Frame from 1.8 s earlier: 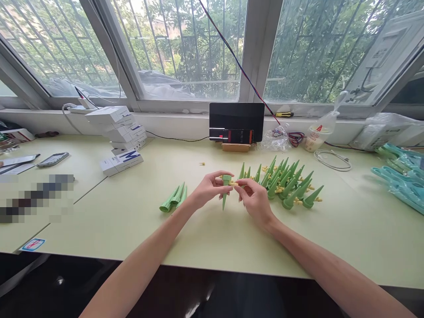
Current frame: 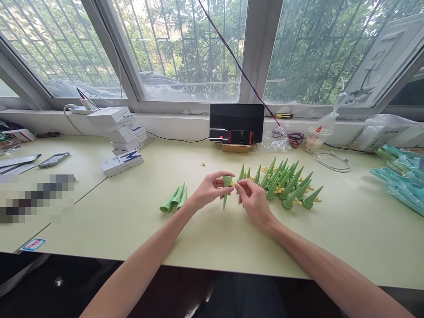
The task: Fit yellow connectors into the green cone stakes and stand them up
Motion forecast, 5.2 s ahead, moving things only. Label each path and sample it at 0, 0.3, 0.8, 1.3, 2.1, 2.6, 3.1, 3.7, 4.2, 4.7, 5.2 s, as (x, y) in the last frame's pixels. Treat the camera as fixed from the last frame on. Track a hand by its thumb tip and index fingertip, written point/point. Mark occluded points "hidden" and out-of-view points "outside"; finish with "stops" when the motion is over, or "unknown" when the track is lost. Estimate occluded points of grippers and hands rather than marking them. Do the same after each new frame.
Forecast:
right hand: (237, 185)/(236, 190) (237, 184)/(238, 194) (234, 187)/(235, 188) (235, 186)/(235, 194) (233, 188)/(234, 189) (235, 187)/(235, 195) (236, 184)/(239, 200) (234, 187)/(235, 192) (236, 186)/(238, 198) (237, 184)/(239, 199) (234, 188)/(236, 190)

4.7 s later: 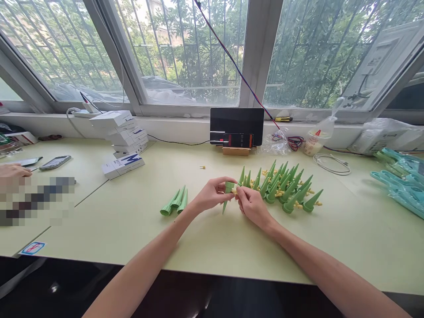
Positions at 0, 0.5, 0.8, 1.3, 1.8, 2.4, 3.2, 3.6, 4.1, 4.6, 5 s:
right hand: (237, 187)/(240, 202) (235, 191)/(237, 193) (234, 191)/(236, 195) (236, 190)/(238, 198) (237, 188)/(237, 199) (237, 190)/(240, 202) (237, 188)/(242, 202) stops

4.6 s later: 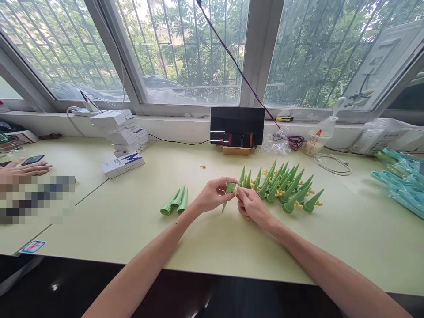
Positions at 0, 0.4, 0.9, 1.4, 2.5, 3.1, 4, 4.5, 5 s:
green cone stake: (228, 194) (228, 194) (228, 194) (232, 193) (217, 177) (226, 178) (232, 182) stops
left hand: (235, 194)/(239, 186) (234, 194)/(239, 185) (235, 193)/(239, 185) (228, 180)/(235, 180) (223, 177)/(224, 176) (228, 179)/(230, 175) (234, 185)/(235, 186) (232, 183)/(233, 185) (212, 179)/(212, 174)
right hand: (236, 188)/(244, 201) (236, 187)/(243, 200) (235, 187)/(244, 200) (238, 184)/(245, 199) (229, 196)/(237, 209) stops

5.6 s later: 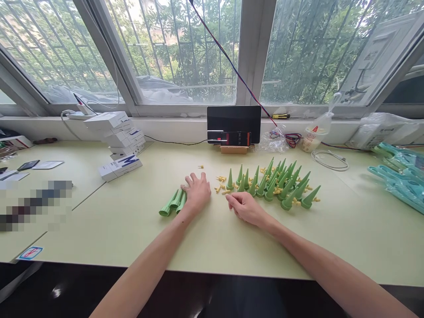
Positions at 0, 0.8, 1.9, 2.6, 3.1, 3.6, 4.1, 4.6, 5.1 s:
green cone stake: (176, 200) (181, 198) (186, 194) (194, 186) (198, 180) (202, 174) (205, 175) (210, 175) (214, 178)
left hand: (206, 183)/(204, 179) (200, 186)/(203, 183) (198, 187)/(210, 185) (202, 183)/(205, 185) (202, 177)/(207, 179) (208, 171)/(208, 172) (209, 176)/(210, 177) (216, 169)/(213, 174) (216, 170)/(219, 172)

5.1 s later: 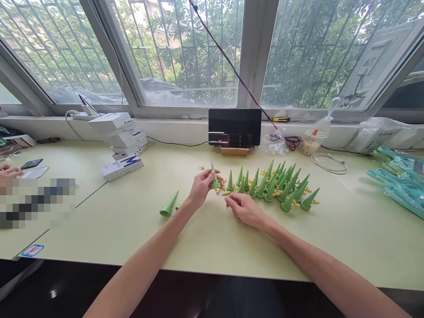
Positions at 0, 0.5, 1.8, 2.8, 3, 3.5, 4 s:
small yellow connector: (226, 193) (226, 193) (230, 201) stops
left hand: (217, 171)/(220, 173) (216, 171)/(217, 174) (218, 173)/(216, 178) stops
right hand: (226, 198)/(229, 209) (226, 200)/(231, 210) (235, 201)/(226, 199) (229, 205)/(227, 201) (228, 207)/(226, 203) (229, 205)/(229, 205) (232, 203)/(230, 208)

